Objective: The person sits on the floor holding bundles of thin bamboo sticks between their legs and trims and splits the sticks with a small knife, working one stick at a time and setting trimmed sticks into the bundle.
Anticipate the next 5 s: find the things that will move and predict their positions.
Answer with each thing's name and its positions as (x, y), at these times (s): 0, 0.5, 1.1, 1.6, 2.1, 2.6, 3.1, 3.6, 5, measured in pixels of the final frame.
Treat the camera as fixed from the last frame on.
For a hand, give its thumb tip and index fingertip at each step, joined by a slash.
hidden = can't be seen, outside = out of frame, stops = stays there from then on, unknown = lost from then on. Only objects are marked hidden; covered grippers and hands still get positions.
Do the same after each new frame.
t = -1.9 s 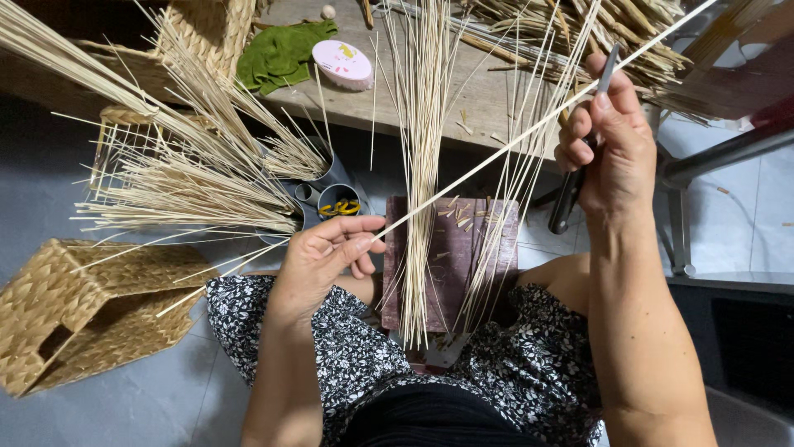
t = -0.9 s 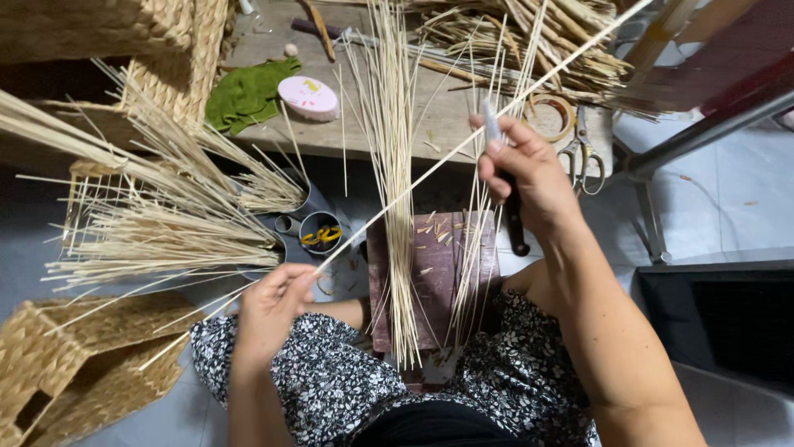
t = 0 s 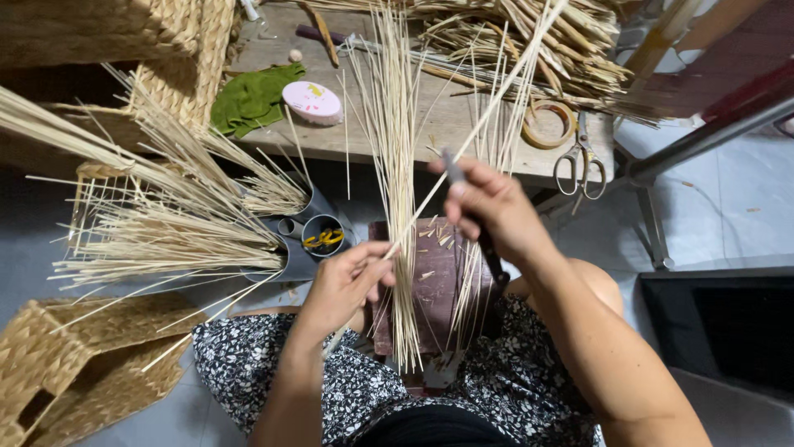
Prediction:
small black-handled knife: (475, 217) (475, 221) (496, 215) (453, 351) (429, 413) outside outside (479, 417) outside
long thin bamboo stick: (447, 175) (438, 209) (386, 264) (368, 336) (375, 406) outside (354, 442) (364, 442) (373, 441)
left hand: (384, 265)/(394, 251) (432, 257)/(438, 244) (315, 342)/(328, 326) (376, 337)/(388, 327) (380, 406)/(388, 396) outside outside outside outside/(379, 439)
right hand: (456, 186)/(437, 165) (459, 195)/(437, 173) (485, 180)/(466, 160) (443, 322)/(425, 303) (418, 405)/(403, 374) (448, 421)/(433, 387) (443, 437)/(428, 390) (473, 385)/(461, 363) (406, 446)/(386, 418)

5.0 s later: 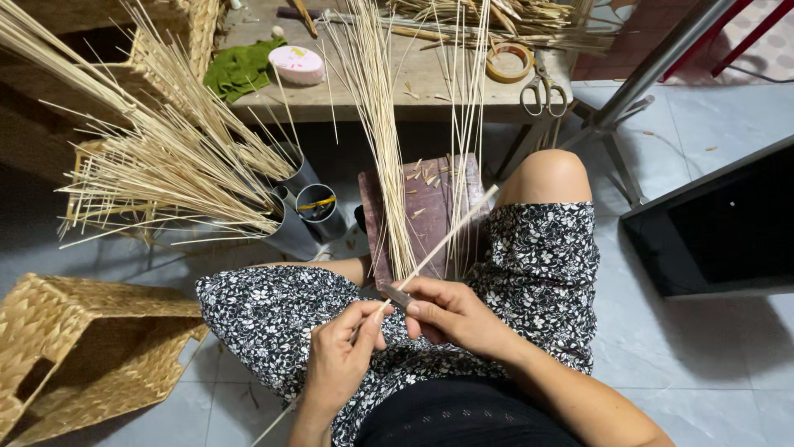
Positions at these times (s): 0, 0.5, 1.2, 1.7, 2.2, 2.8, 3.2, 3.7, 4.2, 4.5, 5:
small black-handled knife: (428, 317) (511, 256) (455, 291) (497, 283) (468, 291) (541, 244) (462, 287) (453, 286) (457, 283) (445, 305) (467, 305)
long thin bamboo stick: (382, 308) (372, 319) (389, 305) (364, 305) (405, 292) (414, 293) (443, 258) (439, 258) (422, 276) (386, 312) (376, 325)
left hand: (378, 315)/(387, 309) (358, 328)/(370, 323) (380, 315)/(390, 311) (360, 312)/(371, 305) (384, 314)/(393, 309) (379, 317)/(389, 315) (392, 312)/(402, 301) (387, 315)/(396, 310) (380, 323)/(384, 301) (383, 321)/(391, 312) (410, 309)/(402, 280)
right hand: (414, 304)/(392, 288) (504, 228)/(488, 210) (443, 273)/(424, 253) (475, 254)/(457, 226) (448, 275)/(431, 263) (536, 215)/(523, 191) (446, 276)/(428, 254) (449, 265)/(432, 253) (459, 266)/(440, 248) (434, 293)/(413, 271) (451, 287)/(431, 264)

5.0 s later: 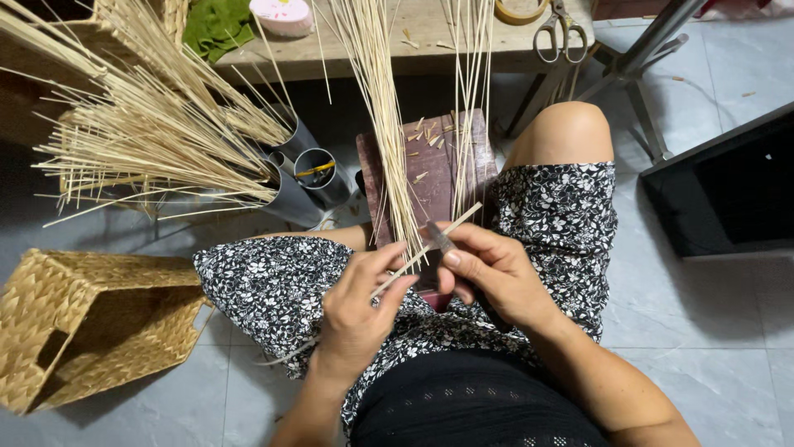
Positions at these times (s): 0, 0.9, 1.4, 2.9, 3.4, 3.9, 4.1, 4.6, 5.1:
small black-handled knife: (469, 273) (488, 287) (467, 283) (476, 298) (473, 297) (471, 297) (470, 297) (468, 301) (460, 296)
long thin bamboo stick: (372, 296) (343, 318) (347, 324) (356, 325) (356, 325) (356, 326) (356, 326) (355, 328) (348, 336)
left hand: (407, 278)/(399, 248) (389, 271)/(395, 257) (411, 257)/(410, 243) (429, 265)/(426, 238) (422, 257)/(424, 234) (425, 258)/(427, 238) (426, 259)/(428, 241) (426, 256)/(422, 243) (423, 254)/(415, 247)
right hand: (452, 255)/(431, 230) (482, 268)/(463, 213) (463, 272)/(438, 225) (474, 265)/(443, 233) unknown

